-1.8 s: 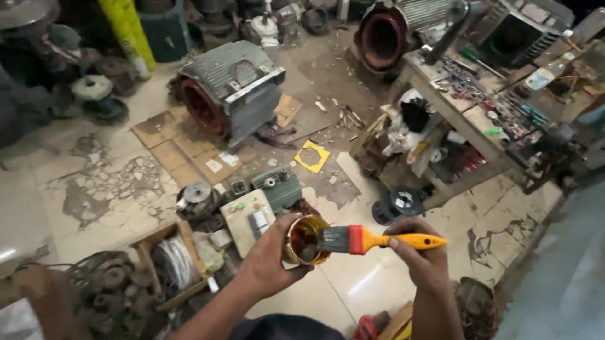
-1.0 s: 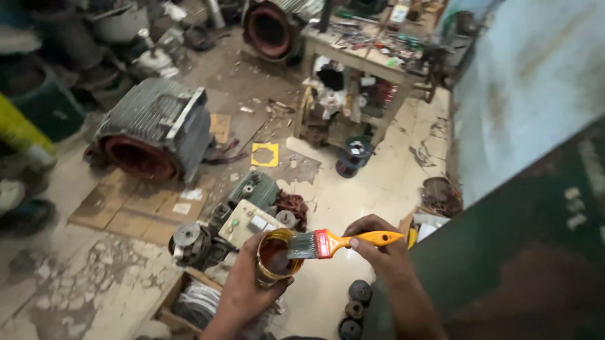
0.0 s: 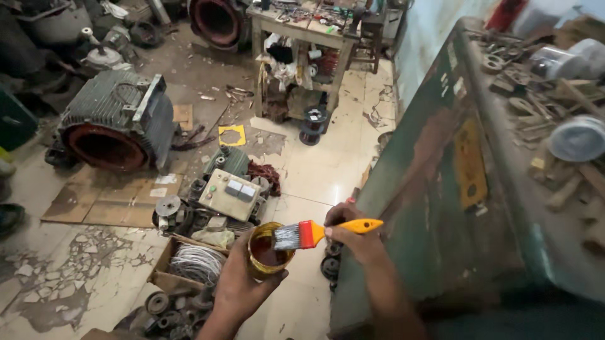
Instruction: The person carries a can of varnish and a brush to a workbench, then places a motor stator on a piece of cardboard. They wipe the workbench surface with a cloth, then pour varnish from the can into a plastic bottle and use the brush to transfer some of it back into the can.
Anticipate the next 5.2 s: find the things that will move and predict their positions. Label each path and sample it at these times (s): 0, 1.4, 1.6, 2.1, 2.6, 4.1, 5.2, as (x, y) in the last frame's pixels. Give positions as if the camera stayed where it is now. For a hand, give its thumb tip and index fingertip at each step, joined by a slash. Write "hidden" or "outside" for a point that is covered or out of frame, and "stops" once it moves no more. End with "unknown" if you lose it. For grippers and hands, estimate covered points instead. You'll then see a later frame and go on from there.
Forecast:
yellow varnish can: (269, 250) outside outside outside outside outside outside
orange-handled brush with dark bristles: (323, 231) outside outside outside outside outside outside
left hand: (284, 273)/(252, 228) outside/(324, 338) outside outside/(336, 336) outside unknown
right hand: (327, 231)/(329, 222) outside outside outside outside outside/(384, 338) outside/(380, 339)

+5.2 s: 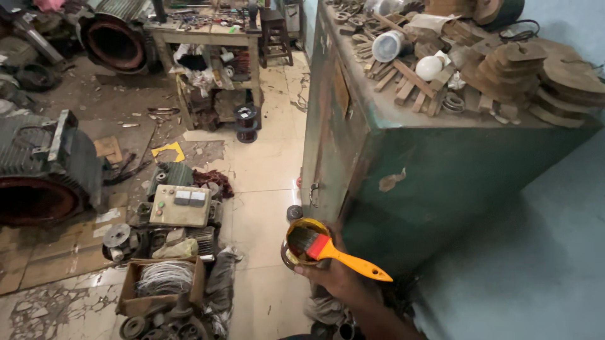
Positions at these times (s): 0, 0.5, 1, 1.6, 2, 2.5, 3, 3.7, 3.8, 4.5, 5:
yellow varnish can: (306, 244) (292, 241) (290, 244) (287, 236) (300, 236) (314, 239) (318, 243) (272, 254) (279, 243) (249, 133) (246, 86)
orange-handled brush with dark bristles: (336, 253) (326, 250) (331, 249) (328, 234) (340, 241) (335, 241) (351, 261) (302, 261) (310, 248) (275, 129) (266, 83)
right hand: (299, 268)/(315, 226) (285, 266)/(300, 226) (285, 267)/(291, 234) (287, 258)/(293, 219) (300, 257)/(313, 218) (297, 252)/(317, 216) (307, 262)/(326, 226) (269, 278)/(282, 233) (273, 265)/(284, 220) (275, 161)/(284, 144) (288, 99)/(268, 100)

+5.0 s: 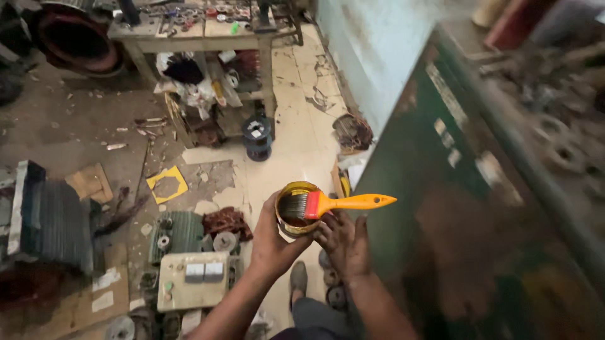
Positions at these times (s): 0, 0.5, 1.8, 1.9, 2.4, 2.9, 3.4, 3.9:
yellow varnish can: (300, 210) (283, 70) outside outside outside outside outside outside
orange-handled brush with dark bristles: (335, 203) (305, 60) outside outside outside outside outside outside
left hand: (315, 232)/(284, 190) (297, 84)/(270, 58) outside outside outside outside outside outside
right hand: (368, 215)/(327, 202) (328, 75)/(306, 85) outside outside outside outside outside outside

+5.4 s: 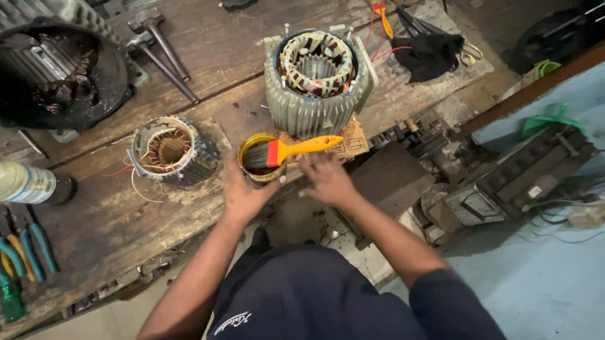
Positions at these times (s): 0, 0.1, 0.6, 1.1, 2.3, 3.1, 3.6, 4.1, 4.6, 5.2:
yellow varnish can: (262, 158) (265, 159) (262, 160) (276, 159) (284, 159) (280, 160) (278, 162) (277, 159) (279, 155) (286, 159)
orange-handled brush with dark bristles: (291, 149) (294, 150) (291, 150) (306, 150) (316, 153) (312, 154) (309, 155) (308, 152) (311, 148) (319, 155)
left hand: (281, 178)/(242, 146) (284, 179)/(247, 147) (285, 179)/(242, 145) (298, 179)/(263, 145) (303, 180)/(267, 144) (297, 182)/(258, 146) (297, 182)/(263, 146) (295, 179)/(262, 144) (299, 175)/(269, 140) (304, 184)/(275, 148)
right hand: (303, 194)/(304, 156) (297, 202)/(292, 165) (329, 183)/(340, 153) (321, 216)/(322, 201) (345, 177)/(353, 158) (338, 180)/(356, 147) (345, 179)/(359, 134) (357, 160)/(362, 129) (457, 142)/(399, 123) (344, 175)/(356, 147)

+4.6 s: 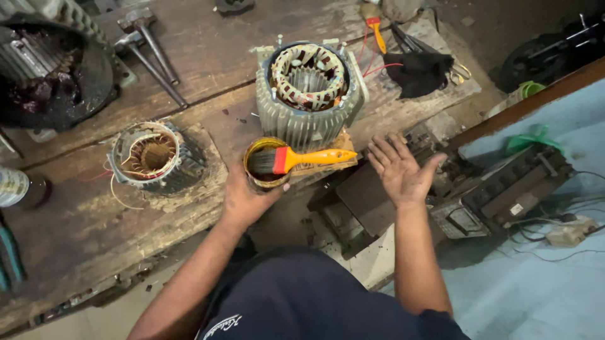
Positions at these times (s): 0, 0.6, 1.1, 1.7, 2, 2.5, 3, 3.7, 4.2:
yellow varnish can: (268, 164) (275, 169) (259, 176) (252, 184) (217, 205) (113, 247) (74, 235) (65, 238) (65, 238)
orange-handled brush with dark bristles: (301, 159) (309, 166) (295, 169) (286, 179) (249, 196) (137, 226) (90, 211) (73, 218) (73, 218)
pale green finned motor stator: (307, 94) (307, 94) (307, 94) (307, 94) (307, 94) (307, 94) (307, 94) (307, 94) (296, 106)
left hand: (287, 185)/(259, 148) (293, 194)/(264, 157) (281, 195)/(246, 159) (274, 206)/(235, 166) (244, 222)/(200, 191) (158, 247)/(106, 237) (121, 232)/(68, 234) (266, 177)/(239, 152) (287, 157)/(247, 116)
right hand: (444, 158)/(389, 136) (333, 185)/(346, 158) (343, 186)/(345, 168) (353, 186)/(351, 184) (311, 188)/(310, 191) (176, 247)/(169, 222) (151, 236)/(145, 219) (349, 147)/(355, 146) (350, 127)/(342, 120)

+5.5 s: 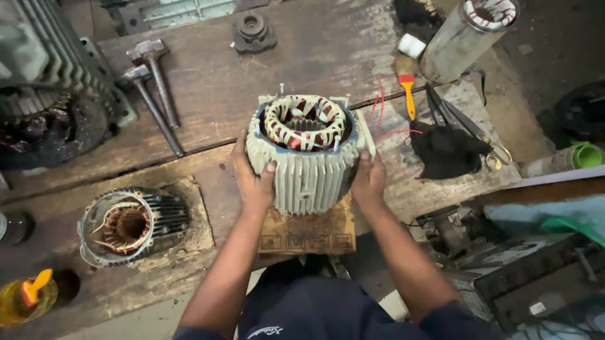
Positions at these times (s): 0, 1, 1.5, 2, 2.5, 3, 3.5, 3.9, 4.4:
pale green finned motor stator: (306, 153) (304, 128) (305, 100) (302, 105) stops
stained cardboard piece: (306, 225) (306, 225) (306, 225) (306, 225) (303, 204) (286, 249) (353, 259) (336, 239) (317, 210)
left hand: (274, 161)/(242, 134) (268, 101)/(247, 92) (274, 61)/(256, 76) (258, 224)/(243, 208) (236, 215)/(273, 202) (235, 249)/(268, 237) (259, 264)/(248, 230) (264, 249)/(232, 218) (245, 226)/(209, 205)
right hand: (366, 154)/(360, 145) (360, 102)/(357, 113) (349, 71)/(359, 90) (357, 214)/(362, 203) (365, 201)/(343, 198) (351, 254)/(318, 223) (402, 294)/(380, 245) (390, 258)/(373, 219) (387, 208)/(412, 180)

